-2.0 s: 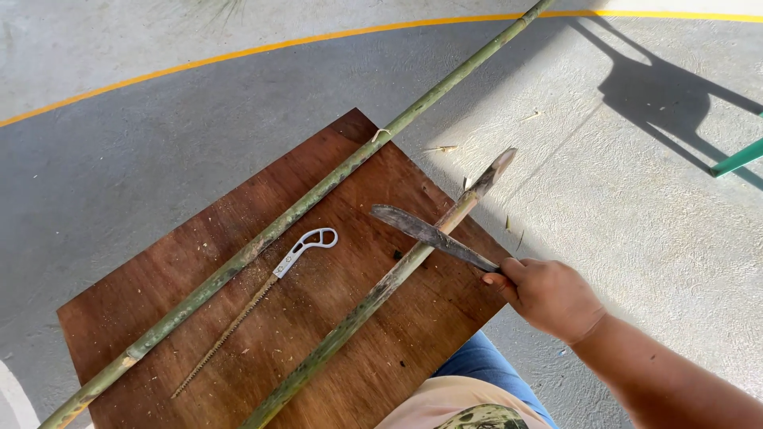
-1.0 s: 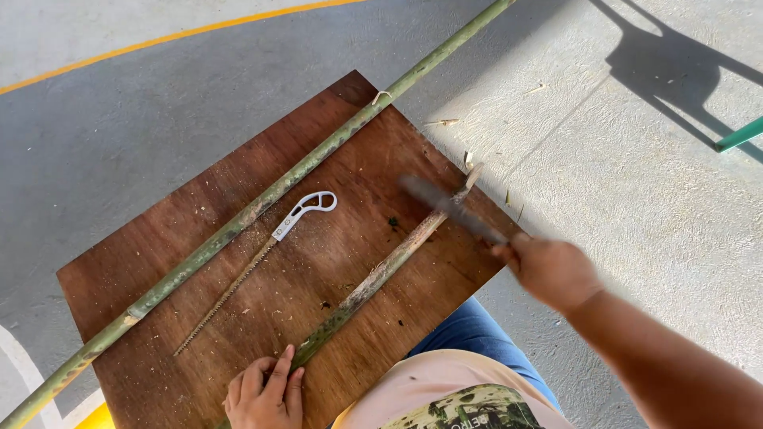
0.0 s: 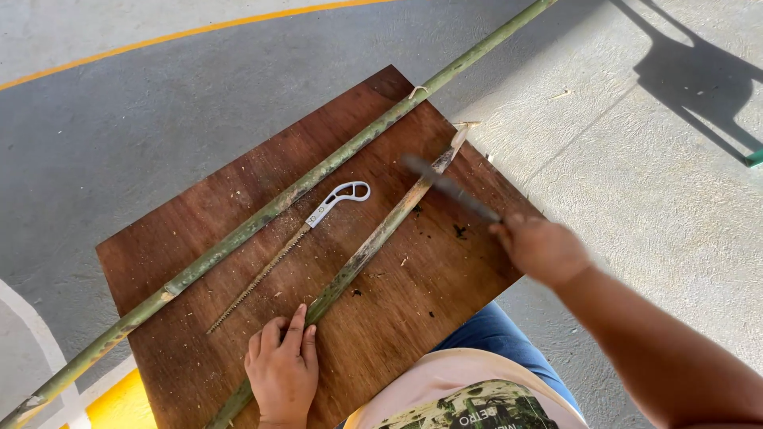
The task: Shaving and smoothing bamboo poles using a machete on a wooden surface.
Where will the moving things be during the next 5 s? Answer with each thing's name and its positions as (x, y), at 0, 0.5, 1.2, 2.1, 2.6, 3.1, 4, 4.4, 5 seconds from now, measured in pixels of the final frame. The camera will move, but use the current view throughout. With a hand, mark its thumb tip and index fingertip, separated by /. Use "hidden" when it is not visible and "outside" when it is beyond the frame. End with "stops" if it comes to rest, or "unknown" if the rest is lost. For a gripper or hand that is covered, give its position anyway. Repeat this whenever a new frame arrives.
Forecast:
machete: (459, 195) (470, 179) (486, 200) (464, 200) (430, 242) (472, 194) (429, 243) (469, 184) (451, 235)
right hand: (488, 238)/(509, 242) (501, 206)/(515, 218) (521, 252)/(489, 230) (509, 240)/(521, 233) (518, 244)/(516, 239) (535, 234)/(532, 231) (516, 252)/(512, 245) (535, 227)/(529, 217) (542, 246)/(537, 240)

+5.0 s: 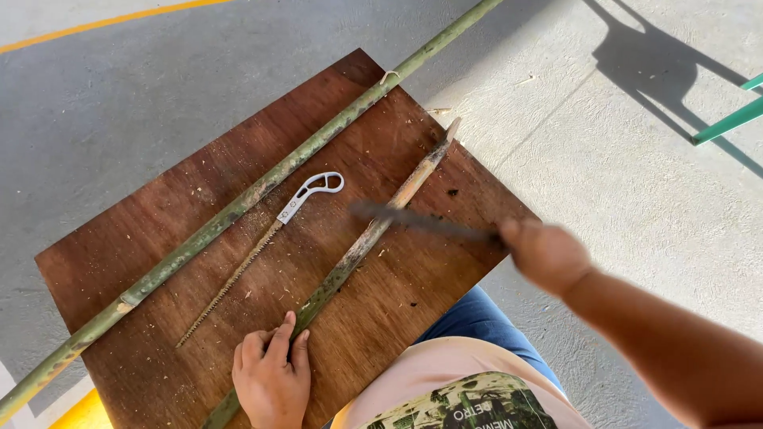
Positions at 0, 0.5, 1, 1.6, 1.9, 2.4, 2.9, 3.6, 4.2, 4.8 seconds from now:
machete: (435, 225) (480, 163) (459, 186) (467, 210) (444, 229) (474, 200) (442, 227) (442, 239) (443, 235) (458, 196)
green bamboo pole with pointed, shaved end: (337, 276) (339, 278) (338, 284) (347, 288) (346, 286) (352, 283) (348, 283) (349, 286) (339, 283) (319, 278)
left hand: (303, 331)/(290, 314) (306, 333)/(292, 314) (309, 334)/(296, 316) (313, 335)/(302, 322) (311, 337)/(300, 325) (313, 337)/(302, 325) (314, 336)/(301, 324) (314, 338)/(301, 326) (305, 330)/(292, 311) (292, 306)/(275, 319)
right hand: (526, 233)/(521, 227) (543, 215)/(538, 209) (540, 222)/(536, 215) (504, 253)/(532, 254) (498, 266)/(522, 265) (509, 246)/(521, 250) (496, 266)/(514, 270) (497, 276)/(515, 275) (489, 278)/(507, 277) (491, 253)/(511, 257)

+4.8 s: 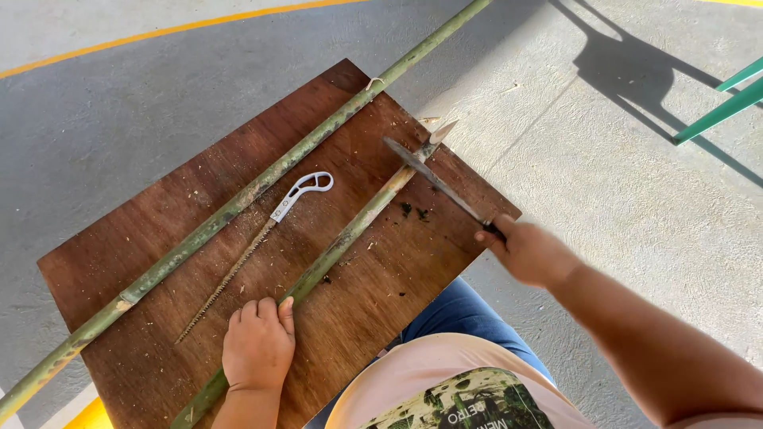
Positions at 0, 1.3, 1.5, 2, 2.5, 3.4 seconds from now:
machete: (446, 188) (464, 164) (415, 174) (346, 191) (333, 246) (380, 255)
green bamboo pole with pointed, shaved end: (315, 273) (303, 293) (298, 300) (204, 399) (307, 322) (404, 253)
left hand: (290, 300)/(273, 313) (292, 302)/(277, 318) (294, 304)/(279, 318) (290, 301)/(276, 308) (313, 320)/(291, 309) (378, 290)/(369, 247)
right hand: (478, 241)/(499, 244) (480, 210)/(500, 214) (450, 225)/(469, 206) (386, 241)/(400, 209) (390, 271)/(406, 245) (557, 164)/(573, 147)

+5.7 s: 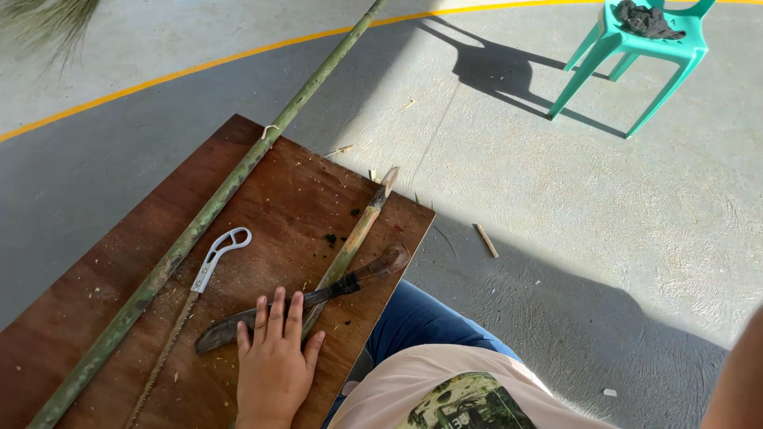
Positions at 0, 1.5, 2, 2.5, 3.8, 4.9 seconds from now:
pale peeled wooden pole: hidden hidden hidden (241, 135) (34, 407) (132, 337)

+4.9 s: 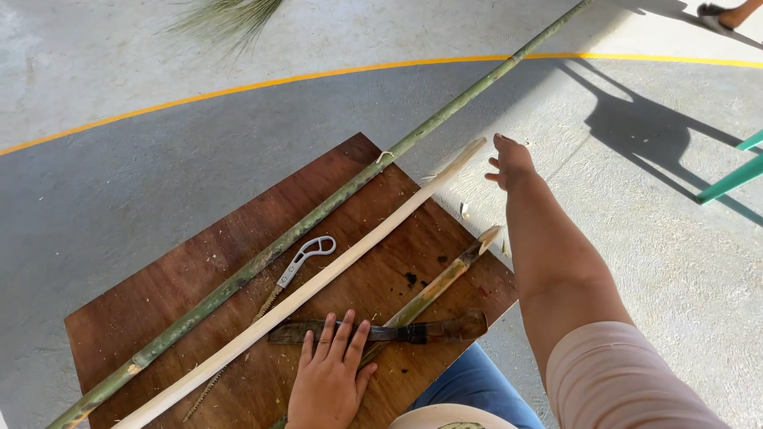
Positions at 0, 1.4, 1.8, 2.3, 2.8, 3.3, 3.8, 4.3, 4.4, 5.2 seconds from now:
machete: (381, 334) (450, 299) (506, 278) (467, 313) (472, 309) (538, 255) (466, 321) (501, 281) (502, 280) (478, 310)
green bamboo pole with pointed, shaved end: (391, 325) (366, 364) (400, 338) (395, 339) (360, 360) (295, 413) (359, 353) (372, 351) (372, 349) (383, 348)
left hand: (375, 364)/(366, 319) (369, 371)/(345, 340) (379, 370)/(363, 354) (375, 369)/(358, 354) (387, 367)/(355, 353) (396, 353)/(364, 339) (378, 362)/(352, 355) (382, 363)/(354, 355) (385, 363)/(358, 355) (391, 361)/(364, 366)
right hand: (497, 137)/(497, 135) (497, 337)/(515, 330) (548, 327)/(567, 338) (516, 355)/(538, 361) (526, 347)/(540, 348) (569, 314)/(591, 314) (535, 339)/(539, 337) (558, 326)/(558, 322) (556, 329)/(558, 328) (517, 350)/(541, 349)

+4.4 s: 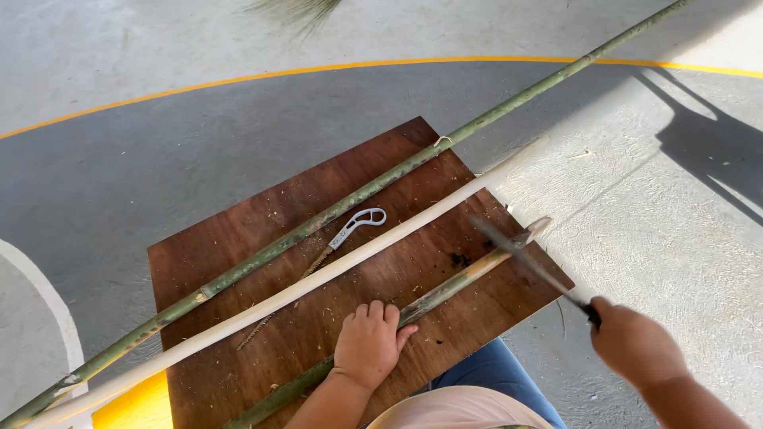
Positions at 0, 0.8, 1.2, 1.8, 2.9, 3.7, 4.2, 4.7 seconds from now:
machete: (539, 269) (511, 297) (537, 268) (518, 273) (560, 228) (516, 283) (543, 259) (552, 247)
green bamboo pole with pointed, shaved end: (403, 317) (414, 318) (426, 314) (418, 306) stops
left hand: (415, 330)/(390, 320) (422, 328)/(395, 331) (432, 316)/(408, 328) (423, 330)/(409, 319) stops
right hand: (591, 324)/(593, 324) (547, 342)/(572, 344) (562, 316)/(583, 319) (555, 307)/(575, 304) (576, 283)/(592, 298) (560, 316)/(580, 323) (570, 303)/(588, 312) (580, 289)/(598, 303)

